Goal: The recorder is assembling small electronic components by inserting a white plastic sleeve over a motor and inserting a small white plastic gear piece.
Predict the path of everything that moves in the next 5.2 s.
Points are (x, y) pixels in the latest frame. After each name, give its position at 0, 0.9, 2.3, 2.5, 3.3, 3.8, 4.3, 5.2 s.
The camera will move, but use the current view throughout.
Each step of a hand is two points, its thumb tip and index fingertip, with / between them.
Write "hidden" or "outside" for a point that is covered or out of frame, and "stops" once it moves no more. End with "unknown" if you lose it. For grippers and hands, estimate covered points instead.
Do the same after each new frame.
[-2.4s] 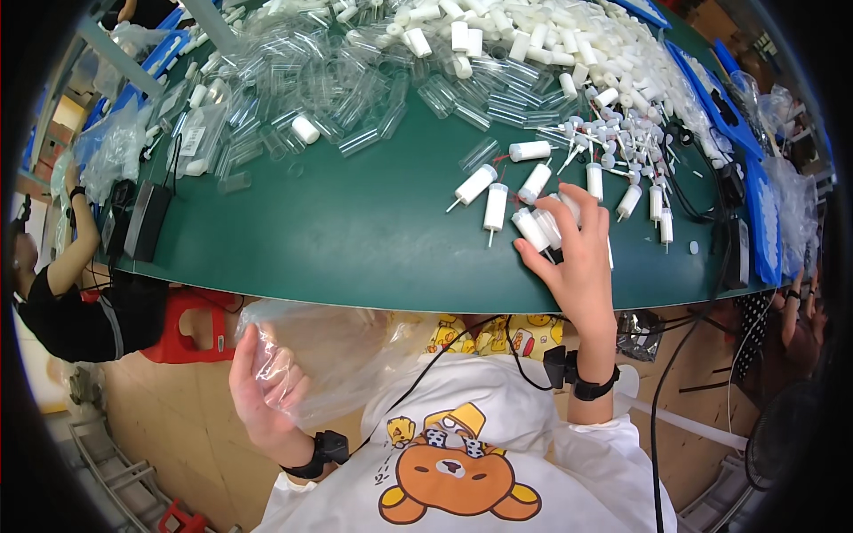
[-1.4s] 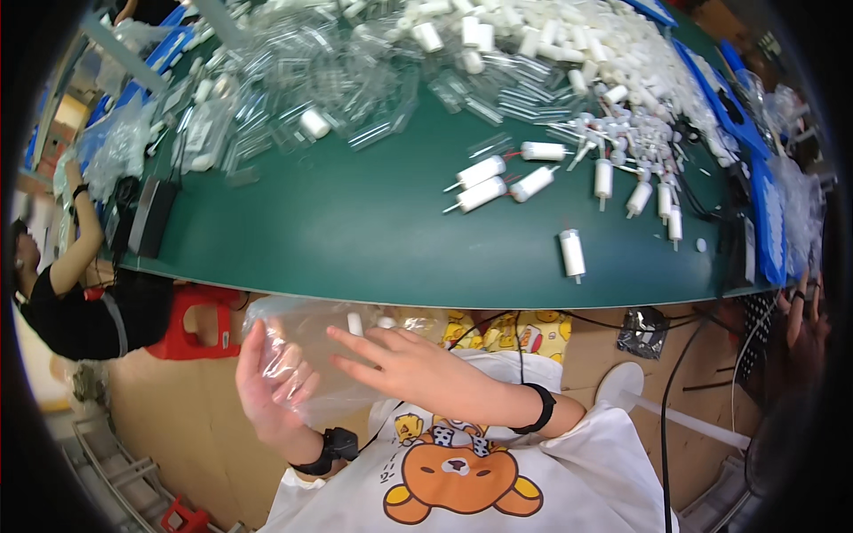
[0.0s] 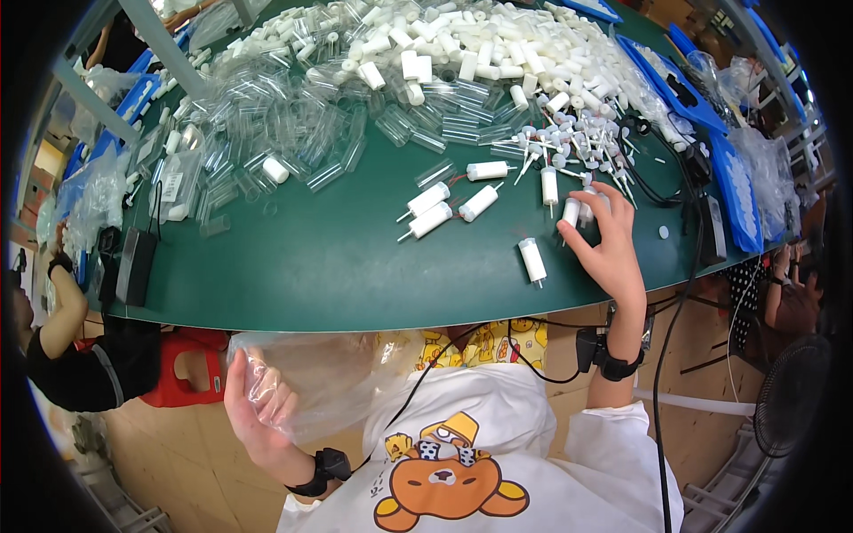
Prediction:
clear plastic bag: (324, 381) (312, 379) (314, 377) (312, 374) (306, 370) (294, 372) stops
bunch of white cylindrical assemblies: (578, 211) (455, 274) hidden hidden hidden hidden hidden hidden
bunch of white cylindrical assemblies: (481, 196) (481, 196) (477, 195) (467, 199) (406, 240) (345, 324) (328, 365) hidden
white cylindrical assembly with red wire: (428, 200) (428, 200) (428, 200) (428, 200) (369, 259) (342, 257) (342, 257) hidden
right hand: (563, 230)/(578, 200) (441, 311)/(442, 275) (468, 204)/(487, 158) (451, 220)/(468, 171) (376, 273)/(405, 223) (338, 374)/(341, 334) (368, 403)/(340, 395) (380, 385)/(368, 380)

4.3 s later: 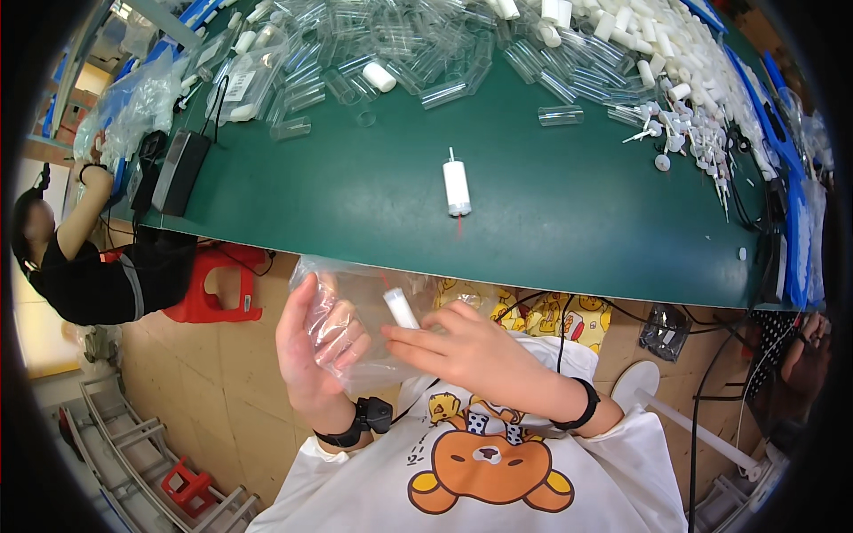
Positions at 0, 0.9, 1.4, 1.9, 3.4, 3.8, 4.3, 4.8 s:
clear plastic bag: (367, 320) (367, 319) (371, 313) (381, 315) (423, 330) stops
left hand: (306, 277)/(318, 302) (292, 282)/(302, 306) (300, 274)/(312, 292) (315, 262)/(321, 278) (319, 206)/(302, 213) (326, 209)/(299, 214) (322, 210)/(295, 214) (321, 216)/(295, 221)
right hand: (439, 361)/(410, 348) (459, 343)/(448, 335) (466, 328)/(456, 317) (454, 325)/(451, 320) (703, 286)/(702, 280) (730, 299)/(730, 291) (685, 284)/(692, 280) (679, 282)/(680, 276)

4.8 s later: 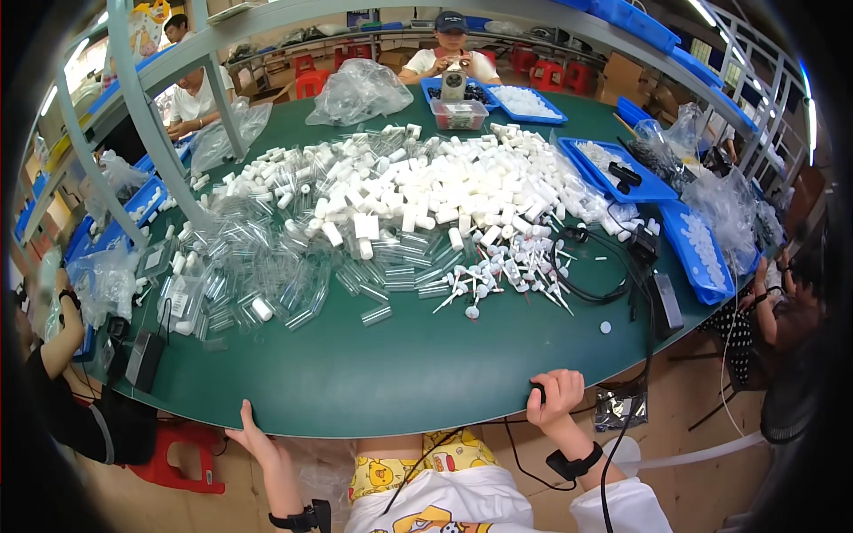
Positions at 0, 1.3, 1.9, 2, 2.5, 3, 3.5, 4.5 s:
white cap with stem and red wire: hidden (545, 290) (555, 238) (544, 226) (512, 210) (422, 271) (425, 287) (421, 286)
white cylindrical sleeve: hidden hidden hidden hidden hidden (406, 269) (380, 284) (400, 288)
left hand: (245, 402)/(230, 406) (365, 387)/(352, 368) (366, 386)/(354, 369) (365, 386)/(352, 369) (369, 386)/(362, 372) (388, 256)/(411, 264) (384, 272)/(399, 266) (399, 283)/(404, 273)
right hand: (535, 388)/(538, 381) (538, 296)/(549, 280) (556, 234)/(557, 233) (541, 211)/(541, 218) (506, 204)/(512, 208) (431, 251)/(410, 256) (434, 273)/(413, 275) (427, 279)/(415, 269)

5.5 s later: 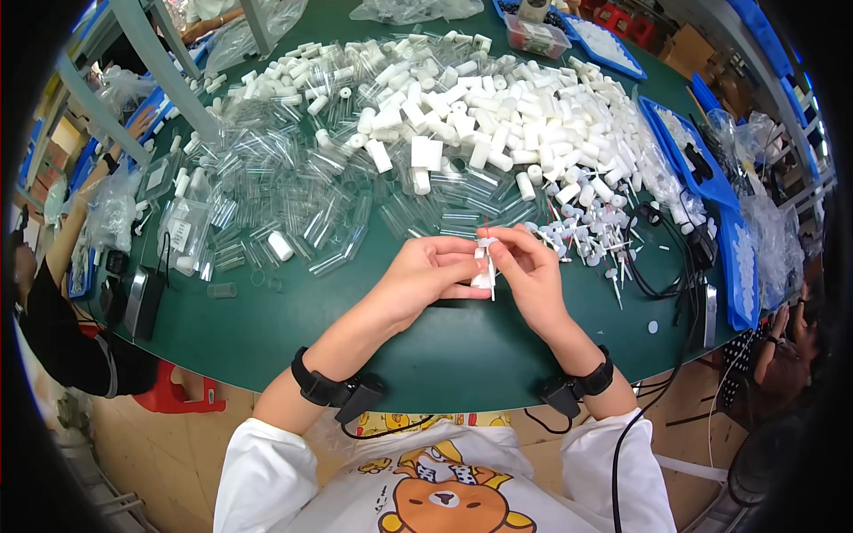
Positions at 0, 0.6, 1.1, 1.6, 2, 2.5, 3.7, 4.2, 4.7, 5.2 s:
white cap with stem and red wire: (489, 256) (484, 258) (479, 255) (498, 245) (540, 218) (526, 235) (507, 272) (499, 235) (490, 243) (467, 257)
white cylindrical sleeve: (481, 270) (480, 272) (475, 270) (487, 253) (523, 226) (507, 238) (489, 278) (489, 255) (481, 266) (461, 275)
clear plastic tube: hidden hidden hidden hidden (431, 266) (464, 248) (462, 293) (475, 288) (472, 286) (460, 280)
left hand: (480, 261)/(486, 250) (479, 262)/(484, 244) (477, 264)/(468, 237) (481, 267)/(474, 254) (437, 274)/(431, 243) (459, 268)/(470, 244) (485, 302)/(483, 287) (478, 246)/(501, 264) (478, 249)/(504, 265) (464, 245)/(482, 264)
right hand: (492, 248)/(482, 233) (488, 256)/(484, 240) (490, 254)/(484, 240) (484, 263)/(476, 241) (521, 225)/(512, 213) (501, 249)/(497, 228) (476, 293)/(475, 274) (515, 253)/(512, 225) (497, 263)/(497, 237) (490, 276)/(479, 251)

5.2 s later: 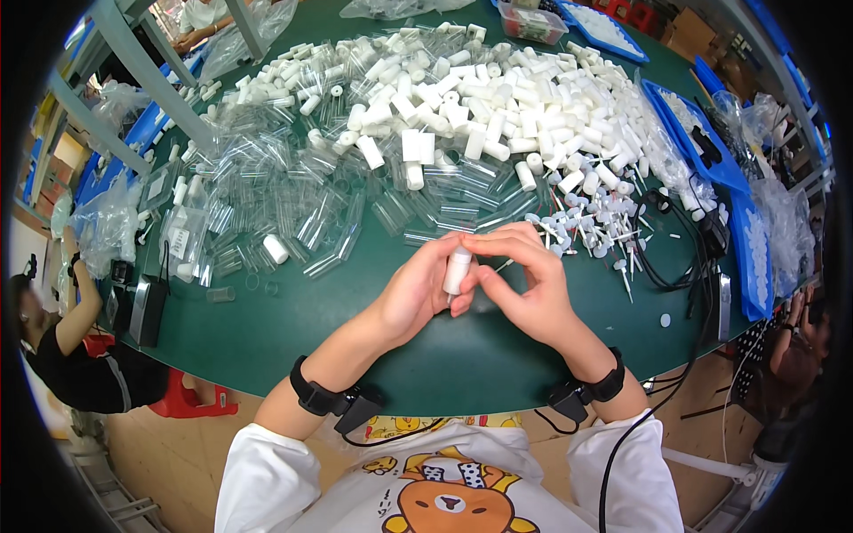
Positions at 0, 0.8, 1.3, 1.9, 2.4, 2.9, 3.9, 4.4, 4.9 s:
white cap with stem and red wire: (461, 253) (447, 292) hidden hidden hidden hidden hidden hidden hidden
white cylindrical sleeve: (456, 273) (445, 293) (429, 273) (410, 248) stops
clear plastic tube: (454, 278) (445, 293) (429, 273) (410, 248) stops
white cap with stem and red wire: hidden hidden (551, 249) (532, 205) (411, 156) (398, 156) (500, 233) (501, 237) (497, 248)
white cylindrical sleeve: (418, 147) (418, 147) (418, 147) (418, 147) (418, 147) (414, 149) (479, 249) (479, 251) (481, 255)
left hand: (457, 241)/(477, 260) (449, 299)/(451, 294) (440, 279)/(444, 268) (432, 240)/(427, 235) (440, 235)/(439, 230) (447, 238)/(448, 232) (479, 253)/(491, 225) stops
right hand: (487, 273)/(474, 247) (562, 205)/(553, 203) (561, 254)/(570, 248) (530, 203)/(543, 199) (407, 157)/(424, 151) (395, 155)/(408, 152) (522, 230)/(494, 206) (510, 242)/(508, 207) (503, 249)/(502, 224)

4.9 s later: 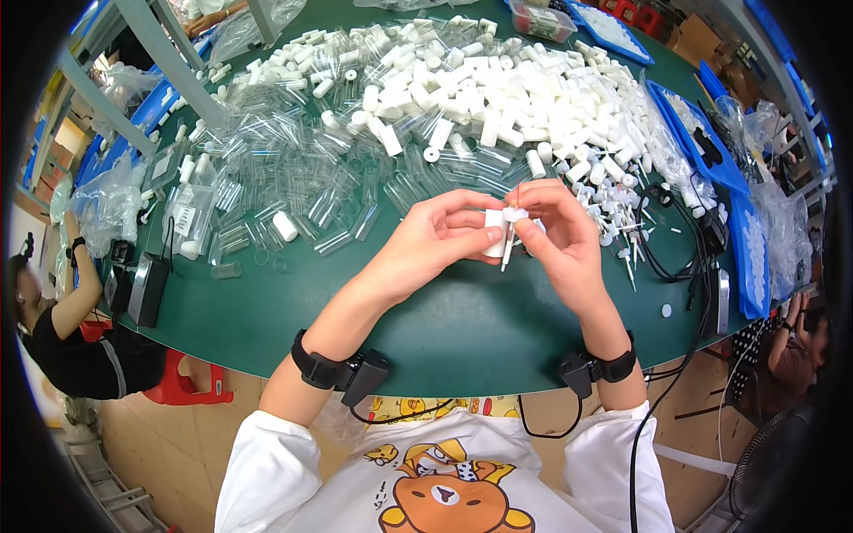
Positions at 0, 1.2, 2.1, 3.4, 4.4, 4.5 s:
white cap with stem and red wire: (512, 225) (496, 217) (491, 159) (568, 215) (513, 228) (514, 226)
white cylindrical sleeve: (496, 233) (488, 236) (499, 167) (544, 221) (500, 240) (501, 239)
clear plastic tube: hidden hidden hidden (500, 228) (479, 260) (483, 262)
left hand: (494, 232)/(502, 208) (487, 232)/(481, 207) (462, 200)/(464, 191) (491, 240)/(504, 241) (499, 279)/(512, 259) (497, 269)/(513, 254)
right hand: (518, 227)/(517, 203) (508, 225)/(503, 204) (486, 175)/(500, 158) (532, 239)/(537, 206) (486, 256)/(490, 231) (491, 253)/(494, 224)

